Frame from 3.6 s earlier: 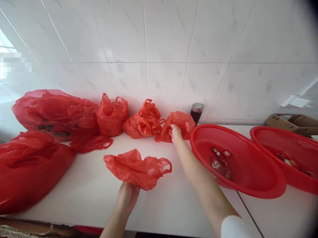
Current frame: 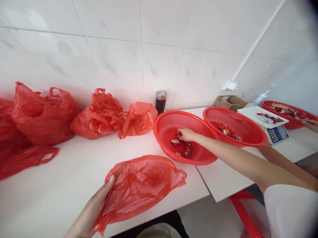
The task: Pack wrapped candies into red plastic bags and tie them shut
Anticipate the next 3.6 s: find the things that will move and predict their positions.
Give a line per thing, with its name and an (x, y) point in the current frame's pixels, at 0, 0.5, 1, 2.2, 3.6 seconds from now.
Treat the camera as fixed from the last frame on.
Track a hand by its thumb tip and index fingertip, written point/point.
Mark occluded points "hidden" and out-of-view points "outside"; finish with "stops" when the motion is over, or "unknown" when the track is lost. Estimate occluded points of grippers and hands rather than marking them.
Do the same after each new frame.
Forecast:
small red plastic bag: (140, 187) (137, 184) (135, 186) (134, 184) (130, 193)
bunch of wrapped candies: (182, 145) (148, 166) (142, 179) (140, 181) (131, 185)
left hand: (116, 175)/(127, 175) (125, 172)/(133, 172) (116, 177)/(122, 174) (116, 175)/(119, 167) (94, 234)/(92, 220)
right hand: (176, 138)/(178, 136) (152, 164)/(148, 161) (186, 161)/(175, 140) (144, 162)/(141, 150) (167, 183)/(167, 181)

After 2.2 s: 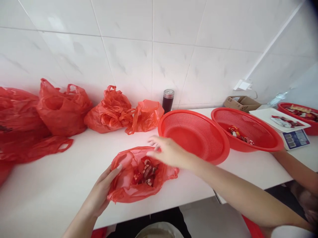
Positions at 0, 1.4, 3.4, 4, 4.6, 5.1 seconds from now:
small red plastic bag: (140, 175) (136, 183) (130, 181) (130, 181) (129, 190) (110, 187)
red plastic colander basket: (246, 130) (246, 130) hidden (196, 147) (205, 144) (205, 144)
bunch of wrapped candies: (146, 173) (139, 175) hidden hidden hidden hidden
bunch of wrapped candies: (239, 135) (239, 135) hidden (199, 143) (203, 145) (203, 145)
left hand: (125, 165)/(127, 158) (105, 214)/(103, 203) (204, 150)/(201, 143) (91, 184)/(72, 162) (122, 169)/(125, 155) unknown
right hand: (151, 155)/(148, 144) (172, 177)/(172, 176) unknown

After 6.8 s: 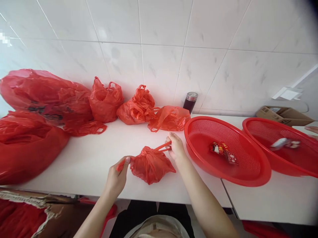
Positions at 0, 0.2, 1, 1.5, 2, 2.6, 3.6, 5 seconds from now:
small red plastic bag: (151, 165) (151, 166) (154, 160) (153, 156) (144, 155) (99, 139) stops
small red plastic bag: hidden hidden hidden hidden hidden hidden (150, 131) (163, 152)
left hand: (129, 159)/(135, 158) (127, 163)/(132, 166) (143, 144)/(143, 150) (143, 144)/(140, 143) (126, 140)/(125, 149) (161, 137)/(164, 136) (139, 139)/(136, 149) (149, 183)/(146, 167)
right hand: (169, 132)/(170, 138) (171, 135)/(172, 139) (160, 143)/(163, 144) (162, 141)/(164, 143) (164, 138)/(164, 138) (165, 129)/(165, 129) unknown

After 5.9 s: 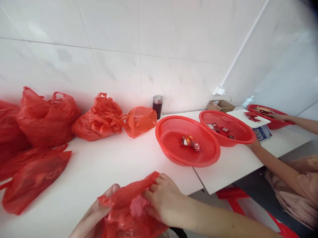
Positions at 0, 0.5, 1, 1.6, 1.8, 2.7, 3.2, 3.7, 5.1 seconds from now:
small red plastic bag: (132, 210) (136, 185) (144, 186) (146, 185) (145, 190) (144, 189) (142, 184) (145, 185) (132, 190)
bunch of wrapped candies: (191, 143) (191, 143) (189, 142) (168, 143) (152, 181) (142, 178) (139, 173) (141, 176) (136, 183)
left hand: (110, 196)/(116, 188) (105, 177)/(108, 169) (113, 177)/(116, 167) (123, 179)/(120, 164) (123, 179)/(120, 164) (125, 174)/(121, 159) (122, 174)/(119, 159) (124, 174)/(120, 161) (88, 196)/(84, 194)
right hand: (148, 207)/(144, 197) (186, 143)/(182, 132) (180, 135)/(176, 132) (165, 150)/(159, 142) (187, 148)/(186, 137) (136, 174)/(132, 161) (178, 135)/(174, 128) (185, 144)/(183, 141) (163, 196)/(160, 197)

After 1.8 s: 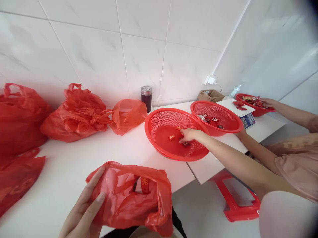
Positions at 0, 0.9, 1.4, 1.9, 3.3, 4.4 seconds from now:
small red plastic bag: (133, 196) (131, 197) (129, 190) (133, 190) (116, 200) (84, 200)
bunch of wrapped candies: (141, 185) (129, 183) (124, 179) (128, 181) (121, 192) (64, 214)
left hand: (104, 190)/(101, 170) (105, 185)/(102, 165) (102, 185)/(100, 165) (105, 183)/(101, 166) (56, 219)/(52, 216) (24, 203)/(33, 172)
right hand: (178, 142)/(177, 131) (122, 179)/(117, 163) (169, 129)/(164, 122) (177, 138)/(174, 135) (152, 202)/(150, 202) (144, 161)/(150, 154)

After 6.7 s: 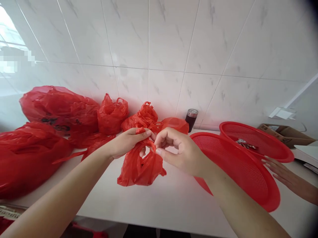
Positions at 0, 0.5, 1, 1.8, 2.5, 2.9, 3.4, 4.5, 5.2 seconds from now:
small red plastic bag: (94, 148) (94, 148) (94, 148) (94, 148) (94, 148) (94, 148) (94, 148) (110, 138) (117, 135)
small red plastic bag: (141, 165) (147, 172) (151, 174) (154, 177) (152, 172) (154, 175) (112, 185) (100, 178) (113, 150)
left hand: (154, 132)/(155, 145) (147, 144)/(155, 142) (129, 167)/(128, 178) (143, 157)/(142, 164) (140, 160)/(137, 164) (142, 159)/(141, 158) (116, 168)/(116, 171) (111, 141)/(114, 137) (109, 141)/(116, 137)
right hand: (160, 142)/(159, 142) (155, 146)/(150, 147) (175, 153)/(173, 162) (170, 159)/(167, 159) (178, 161)/(175, 160) (179, 160)/(176, 160) (176, 158)/(175, 158) (170, 159)/(169, 161) (192, 140)/(190, 141)

